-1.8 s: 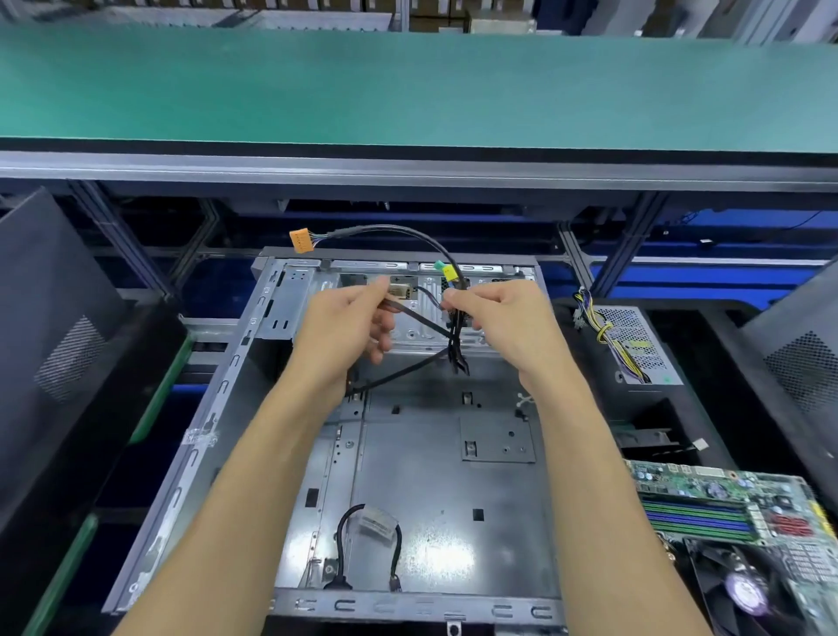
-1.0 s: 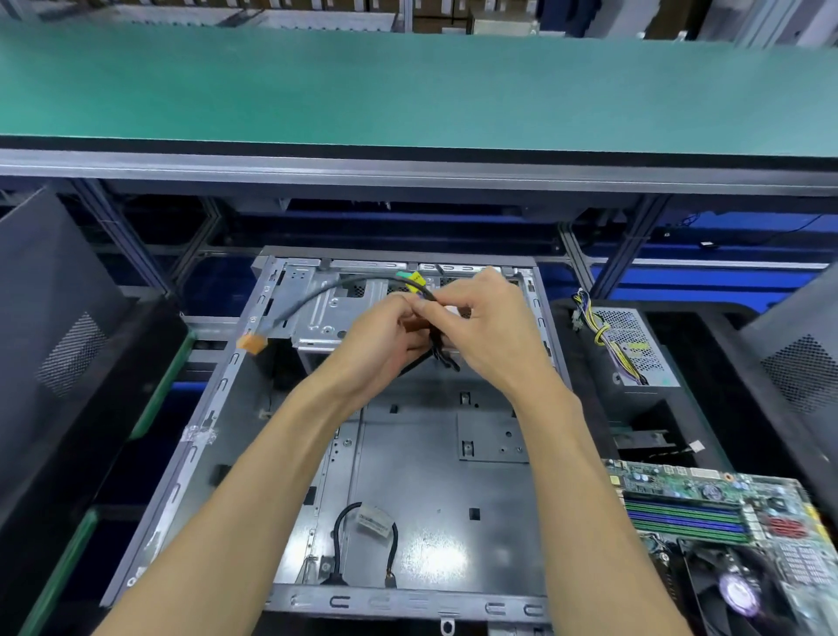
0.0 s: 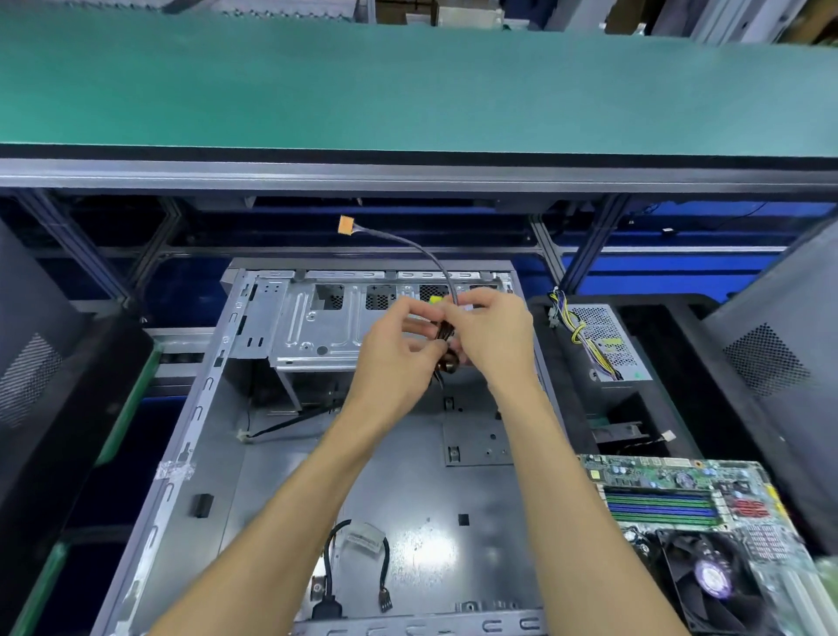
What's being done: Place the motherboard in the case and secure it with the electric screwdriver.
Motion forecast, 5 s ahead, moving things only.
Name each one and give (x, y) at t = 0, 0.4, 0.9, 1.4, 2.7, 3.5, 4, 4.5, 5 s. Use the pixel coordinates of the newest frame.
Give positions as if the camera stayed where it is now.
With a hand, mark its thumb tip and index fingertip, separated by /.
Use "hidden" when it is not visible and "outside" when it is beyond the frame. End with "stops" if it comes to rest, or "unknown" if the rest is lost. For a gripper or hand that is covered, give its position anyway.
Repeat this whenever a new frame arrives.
black cable bundle with orange connector: (446, 333) (431, 332) (432, 329) (455, 335) (424, 328) (434, 332) (433, 348) (441, 331) (429, 354)
left hand: (442, 342)/(439, 321) (421, 345)/(421, 312) (424, 338)/(423, 312) (454, 335)/(457, 321) (412, 332)/(430, 339) (420, 324)/(415, 326) (405, 381)/(439, 401) (442, 388)/(490, 380) (432, 454)/(463, 443)
right hand: (441, 304)/(445, 310) (427, 293)/(434, 311) (444, 369)/(448, 375) (466, 313)/(457, 341) (437, 321)/(434, 324) (457, 324)/(435, 322) (527, 303)/(520, 307) (563, 312)/(554, 317) (534, 306)/(526, 310)

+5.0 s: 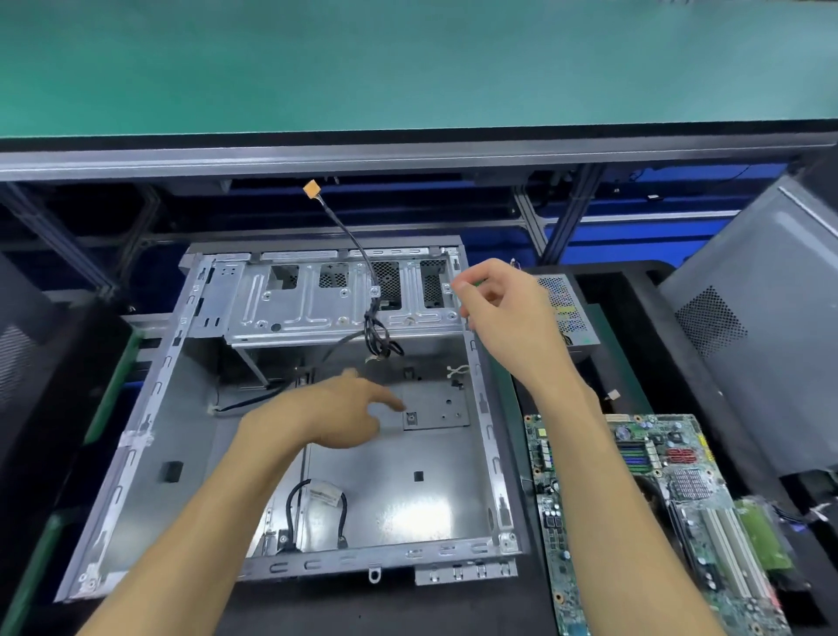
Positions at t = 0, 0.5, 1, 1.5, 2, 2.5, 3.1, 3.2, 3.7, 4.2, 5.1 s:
green motherboard with CPU fan: (653, 514) (653, 514) (653, 514) (653, 514) (663, 541) (646, 527) (653, 527) (657, 531) (672, 544) (750, 529) (388, 549)
left hand: (377, 418)/(409, 408) (364, 417)/(402, 379) (406, 368)/(426, 373) (658, 369)/(639, 355) (624, 479)/(542, 444) (615, 508)/(536, 510) (598, 474)/(547, 492) (601, 474)/(543, 490) (619, 485)/(545, 496) (709, 482)/(618, 494) (260, 455)/(225, 506)
right hand: (461, 278)/(454, 283) (446, 278)/(437, 283) (467, 278)/(454, 283) (696, 345)/(680, 351) (717, 479)/(731, 475) (693, 480)/(722, 487) (743, 454)/(732, 500) (745, 452)/(738, 506) (766, 475)/(753, 523) (835, 437)/(829, 484) (475, 407)/(540, 447)

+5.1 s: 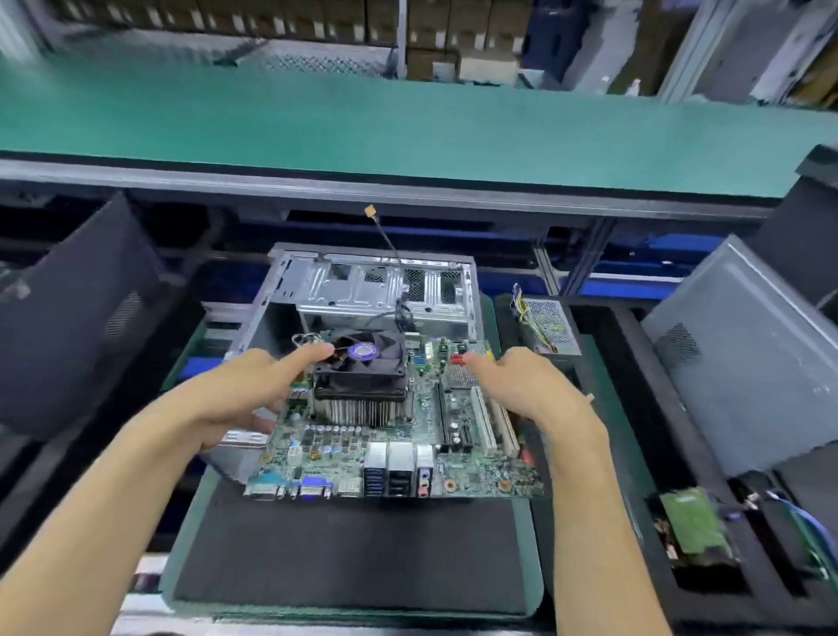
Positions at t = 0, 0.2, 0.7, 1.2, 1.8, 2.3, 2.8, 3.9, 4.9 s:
green motherboard with CPU fan: (399, 417) (365, 410) (355, 392) (365, 395) (365, 396) (369, 400) (368, 401) (385, 382) (383, 370)
left hand: (333, 342)/(294, 395) (299, 348)/(271, 401) (316, 347)/(293, 382) (322, 353)/(313, 377) (335, 349)/(332, 367) (341, 348)/(341, 366) (338, 350)/(333, 330) (359, 348)/(342, 355) (336, 445)/(321, 443)
right hand: (465, 349)/(505, 375) (438, 348)/(469, 371) (416, 353)/(443, 368) (400, 361)/(424, 370) (397, 368)/(425, 376) (401, 381)/(429, 389) (405, 373)/(435, 387) (416, 363)/(435, 377) (371, 422)/(398, 397)

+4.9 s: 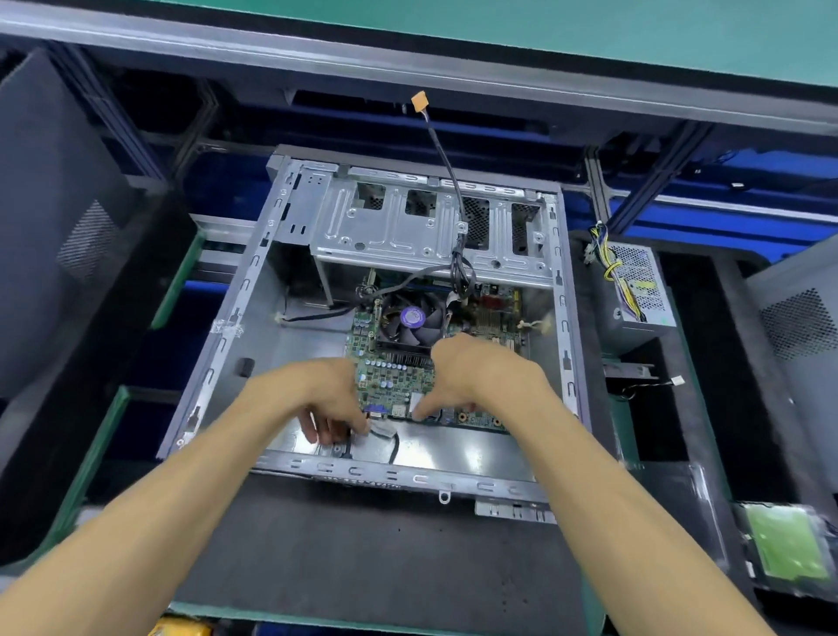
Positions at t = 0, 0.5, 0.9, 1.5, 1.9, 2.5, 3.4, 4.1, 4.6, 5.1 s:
green motherboard with CPU fan: (435, 351) (435, 354) (438, 354) (438, 375) (438, 375) (438, 375) (440, 355) stops
short black cable with white label: (373, 428) (360, 426) (392, 425) (352, 381) (352, 383) (348, 381) (314, 406) (319, 411) stops
left hand: (366, 434)/(347, 432) (351, 432)/(346, 403) (380, 444)/(386, 410) (368, 362)/(386, 363) (373, 354)/(386, 356) (379, 354)/(383, 352) (351, 388)/(352, 391) (362, 389)/(363, 393) stops
right hand: (414, 413)/(452, 386) (431, 422)/(453, 390) (437, 418)/(455, 395) (413, 359)/(397, 365) (412, 347)/(392, 365) (393, 346)/(398, 362) (445, 390)/(451, 398) (436, 398)/(449, 392) stops

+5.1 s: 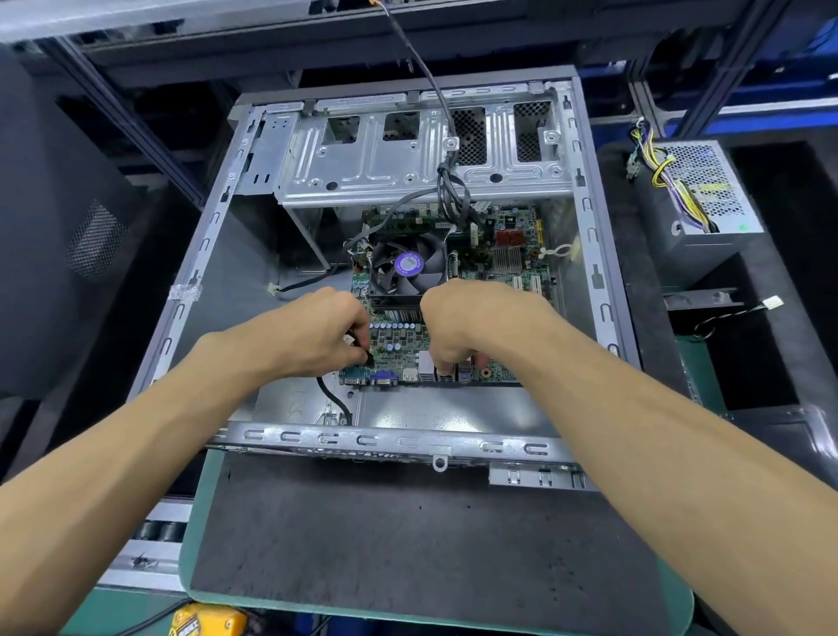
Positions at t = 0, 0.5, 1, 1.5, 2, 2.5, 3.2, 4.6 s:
green motherboard with CPU fan: (445, 296) (447, 298) (446, 300) (445, 303) (435, 300) (436, 314) (438, 348) (423, 350)
short black cable with white label: (322, 382) (324, 388) (325, 391) (342, 365) (330, 373) (326, 383) (340, 379) (340, 379)
left hand: (364, 351)/(364, 354) (363, 356)/(364, 359) (366, 359)/(365, 357) (372, 368)/(332, 374) (352, 368)/(318, 377) (353, 377)/(320, 386) (323, 362)/(332, 377) (314, 345)/(333, 354)
right hand: (444, 358)/(457, 342) (450, 354)/(458, 344) (455, 332)/(467, 326) (415, 322)/(460, 254) (427, 316)/(445, 280) (432, 333)/(437, 266) (420, 382)/(428, 297) (370, 365)/(419, 305)

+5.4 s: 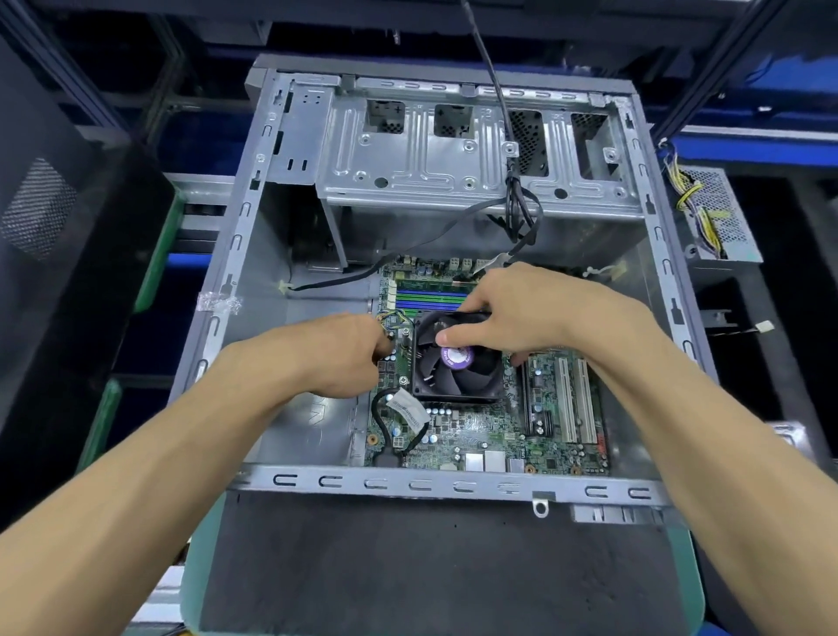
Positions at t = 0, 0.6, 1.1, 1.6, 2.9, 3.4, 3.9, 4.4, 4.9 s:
green motherboard with CPU fan: (487, 374) (491, 372) (465, 390) stops
left hand: (350, 362)/(378, 362) (360, 360)/(402, 347) (360, 324)/(381, 335) (369, 399)/(417, 383) outside outside unknown
right hand: (430, 332)/(455, 323) (434, 309)/(472, 342) (459, 291)/(453, 296) (510, 406)/(484, 378) outside outside outside unknown

